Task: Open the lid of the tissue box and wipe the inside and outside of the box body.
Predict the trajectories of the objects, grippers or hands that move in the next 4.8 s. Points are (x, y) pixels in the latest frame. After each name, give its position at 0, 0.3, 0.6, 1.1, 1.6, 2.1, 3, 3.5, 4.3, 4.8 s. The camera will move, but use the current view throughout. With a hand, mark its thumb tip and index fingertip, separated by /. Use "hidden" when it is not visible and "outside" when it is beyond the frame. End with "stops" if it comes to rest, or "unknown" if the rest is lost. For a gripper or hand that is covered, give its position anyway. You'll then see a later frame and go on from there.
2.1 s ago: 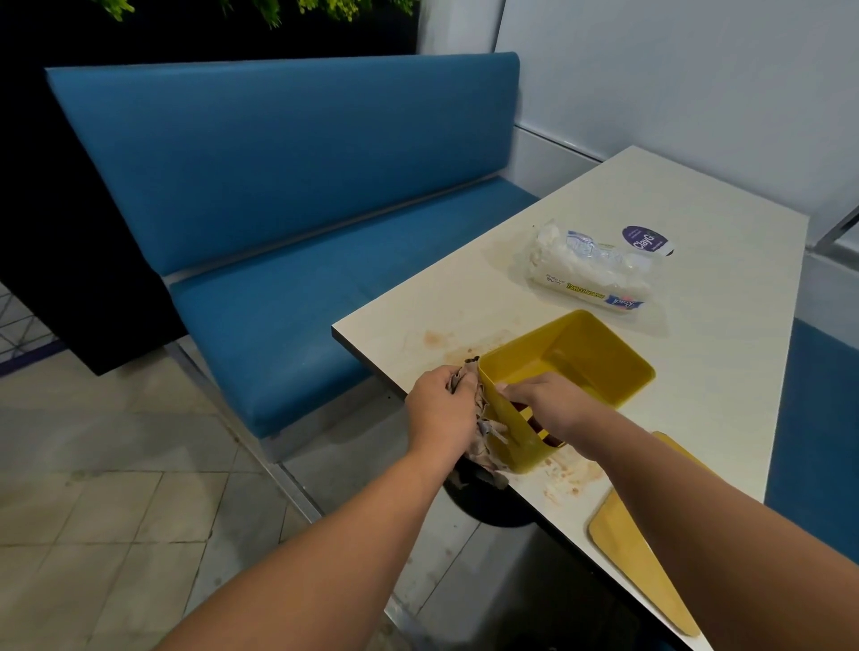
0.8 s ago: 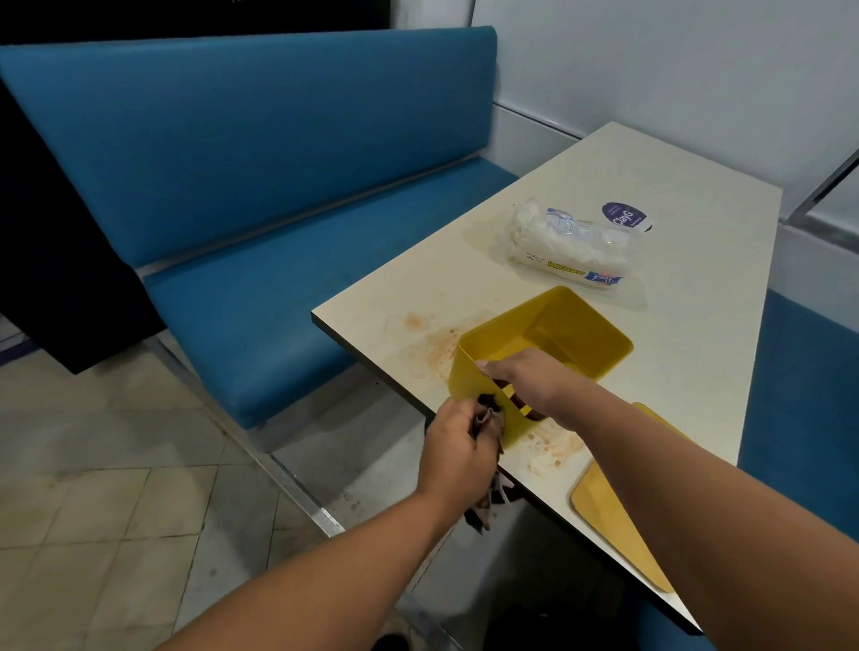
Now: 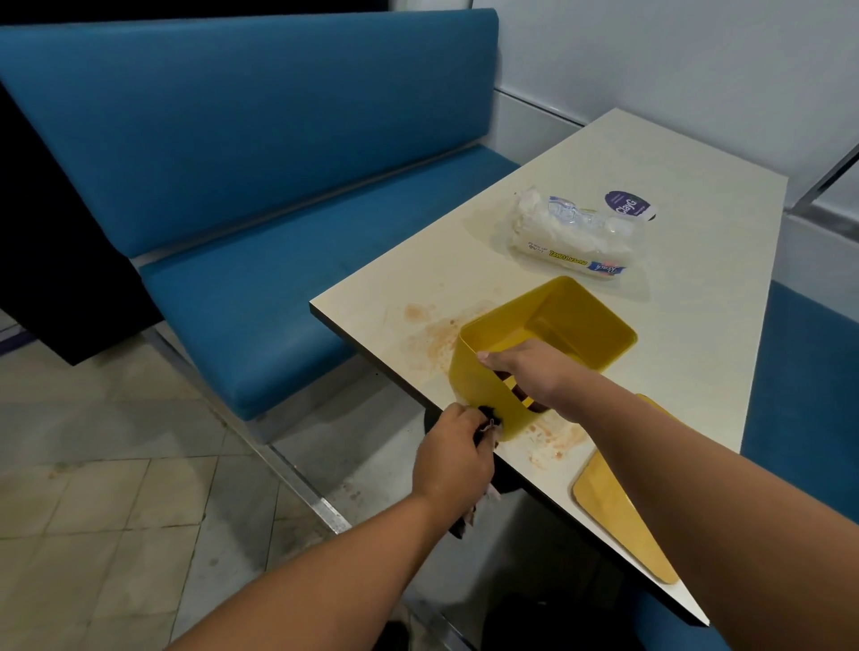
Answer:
yellow plastic tissue box body: (541, 349) (542, 350) (543, 350) (542, 349) (545, 347) (544, 348) (547, 347) (538, 355) (538, 364) (532, 371)
beige and black cleaning rag: (483, 483) (439, 431) (460, 464) (495, 439) (478, 429) (512, 472) (476, 406) (447, 335) (540, 470) (476, 448)
left hand: (494, 418)/(490, 416) (438, 373)/(439, 387) (461, 393)/(457, 403) (473, 365)/(481, 382) (455, 362)/(462, 377) (492, 404)/(496, 416) (453, 351)/(460, 362) (479, 261)/(476, 279) (553, 387)/(550, 409) (469, 375)/(471, 393)
right hand: (477, 349)/(486, 373) (475, 347)/(485, 370) (476, 347)/(485, 371) (476, 347)/(486, 383) (475, 348)/(498, 368) (475, 348)/(497, 371) (478, 349)/(509, 389) (589, 331)/(603, 360) (593, 321)/(582, 324) (522, 322)/(522, 349)

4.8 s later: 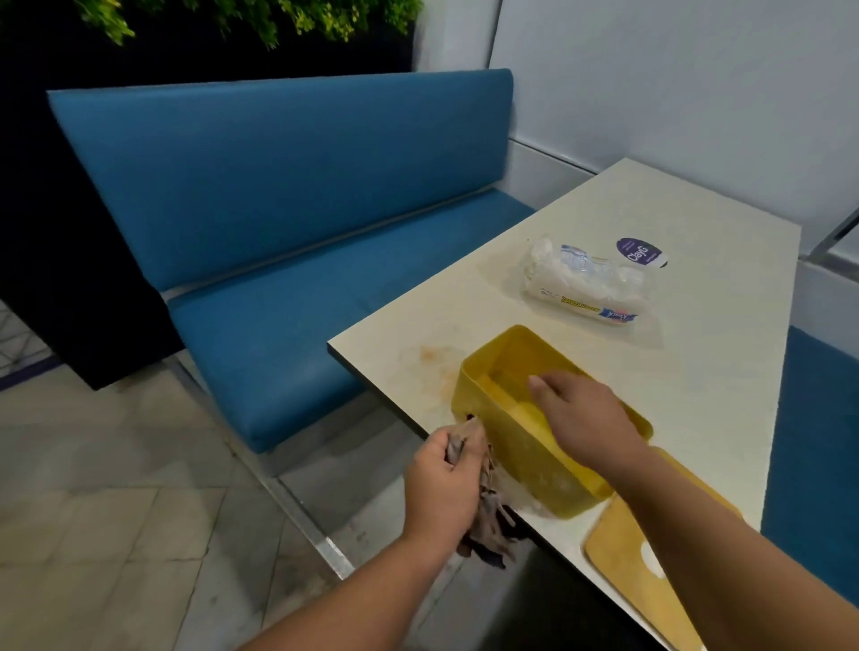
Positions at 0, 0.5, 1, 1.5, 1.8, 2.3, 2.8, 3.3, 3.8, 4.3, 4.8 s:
beige and black cleaning rag: (486, 499) (503, 459) (498, 451) (475, 434) (473, 427) (445, 450) (466, 460) (468, 436) (457, 450) (472, 450) (468, 453)
left hand: (481, 424)/(482, 442) (491, 398)/(490, 414) (479, 387)/(478, 396) (451, 372)/(459, 381) (449, 367)/(460, 378) (440, 404)/(440, 426) (451, 400)/(448, 431) (449, 380)/(457, 403) (445, 395)/(453, 419) (461, 395)/(465, 403) (458, 399)/(463, 402)
right hand: (533, 373)/(533, 398) (512, 405)/(514, 437) (514, 403)/(516, 433) (513, 402)/(513, 425) (512, 401)/(510, 420) (513, 405)/(518, 437) (511, 404)/(513, 429) (512, 403)/(513, 435) (512, 404)/(515, 437) (512, 403)/(509, 433) (505, 399)/(506, 409)

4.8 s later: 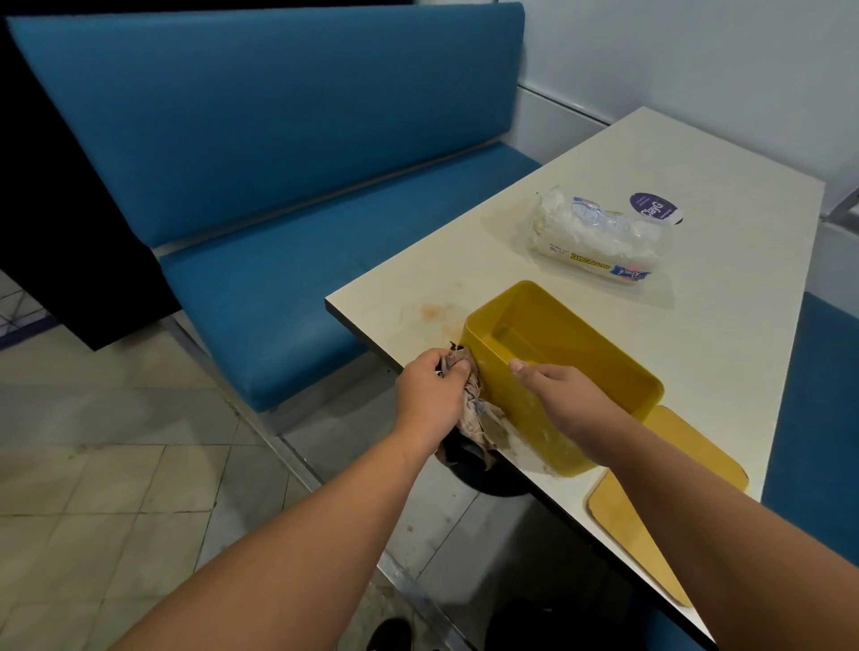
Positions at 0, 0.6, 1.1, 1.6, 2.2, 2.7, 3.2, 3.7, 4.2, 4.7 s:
beige and black cleaning rag: (471, 411) (469, 418) (481, 409) (484, 412) (478, 397) (462, 412) (497, 466) (484, 418) (476, 396) (486, 406)
left hand: (462, 356)/(467, 359) (464, 363)/(470, 366) (474, 351)/(478, 352) (473, 357)/(477, 359) (461, 340)/(466, 340) (448, 352)/(458, 365) (495, 400)/(498, 412) (474, 357)/(479, 367) (460, 337)/(463, 334) (478, 349)/(482, 348)

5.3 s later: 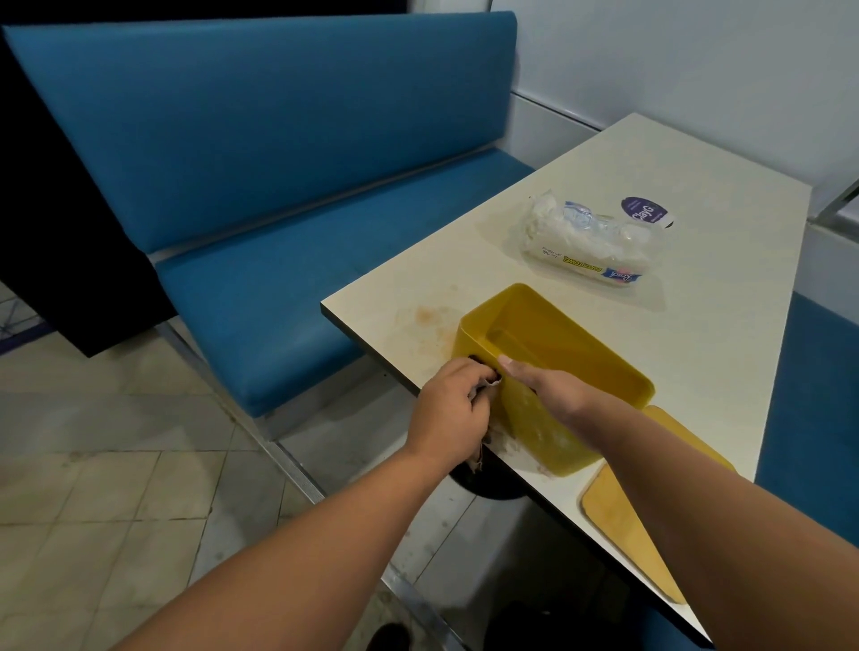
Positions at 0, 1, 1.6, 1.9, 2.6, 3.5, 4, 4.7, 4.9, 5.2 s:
beige and black cleaning rag: (483, 409) (464, 401) (436, 381) (449, 375) (468, 360) (474, 369) (475, 371) (502, 387) (506, 391) (510, 389)
left hand: (487, 384)/(495, 374) (460, 363)/(466, 357) (443, 371)/(425, 350) (447, 346)/(442, 335) (463, 332)/(462, 319) (481, 364)/(478, 352) (482, 366)/(478, 357) (513, 387)/(509, 381) (516, 391)/(512, 385) (517, 394)/(517, 390)
right hand: (498, 354)/(501, 362) (498, 354)/(504, 360) (499, 354)/(504, 363) (500, 353)/(507, 363) (499, 353)/(509, 363) (504, 361)/(503, 372) (514, 361)/(512, 365) (512, 368)/(495, 395) (511, 368)/(496, 392) (506, 362)/(497, 387)

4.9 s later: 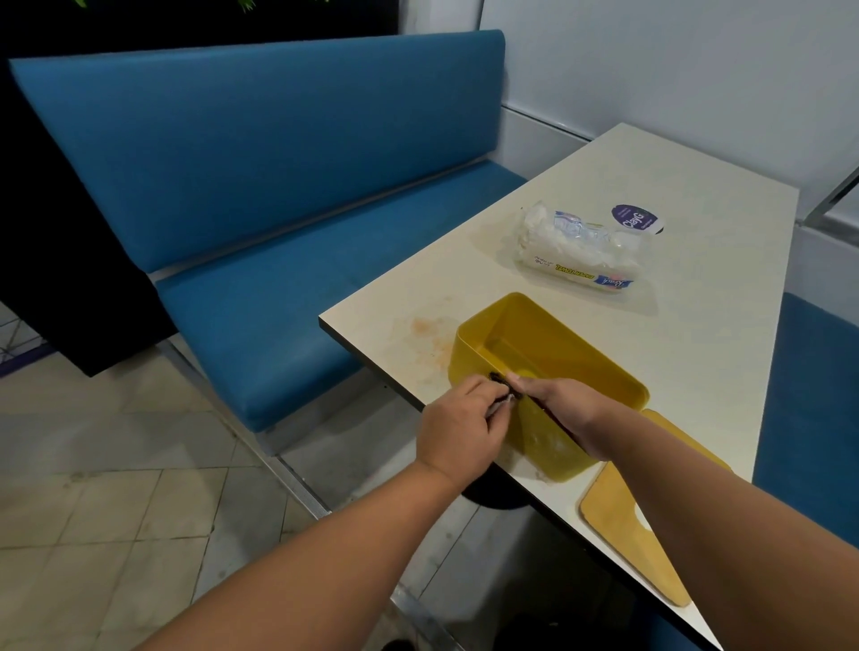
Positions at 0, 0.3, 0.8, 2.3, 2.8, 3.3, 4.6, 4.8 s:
beige and black cleaning rag: (501, 397) (505, 395) (525, 409) (458, 387) (441, 364) (461, 387) (506, 492) (512, 472)
left hand: (510, 397)/(507, 391) (512, 400)/(512, 396) (528, 419)/(528, 413) (459, 382)/(461, 384) (435, 364)/(436, 374) (457, 383)/(460, 391) (516, 442)/(515, 444) (513, 420)/(509, 418)
right hand: (505, 374)/(492, 399) (500, 369)/(493, 394) (503, 372)/(493, 397) (504, 371)/(496, 382) (510, 369)/(510, 378) (510, 365)/(508, 374) (521, 372)/(512, 382) (518, 396)/(516, 407)

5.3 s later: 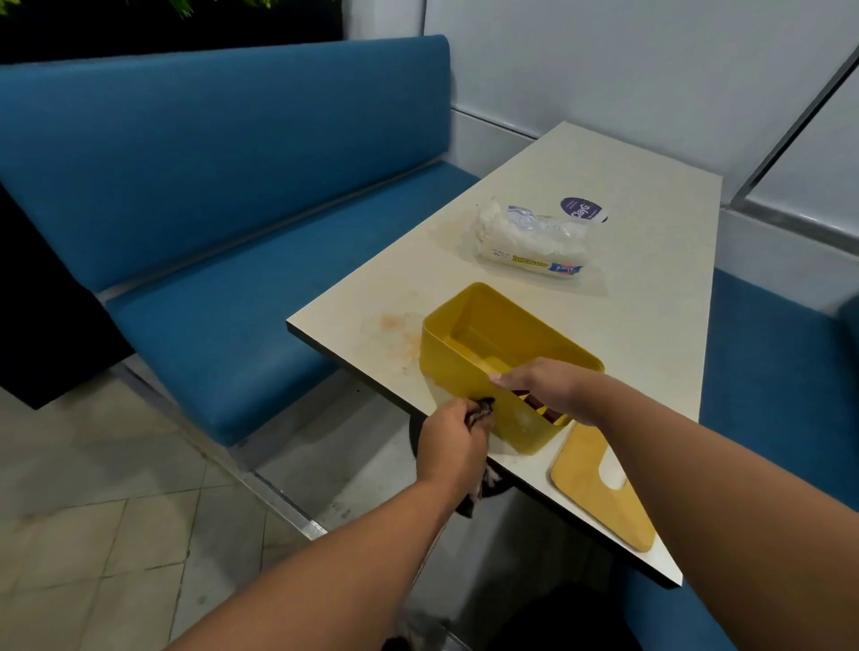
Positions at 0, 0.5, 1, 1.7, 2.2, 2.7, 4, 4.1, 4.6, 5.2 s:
beige and black cleaning rag: (481, 456) (505, 447) (532, 457) (534, 459) (528, 458) (537, 466) (435, 363) (486, 402) (503, 430) (456, 378)
left hand: (492, 405)/(489, 409) (503, 396)/(501, 395) (526, 409)/(526, 410) (536, 417)/(531, 415) (514, 418)/(517, 415) (525, 429)/(527, 427) (436, 362)/(433, 361) (487, 396)/(486, 399) (500, 406)/(499, 409) (457, 371)/(456, 373)

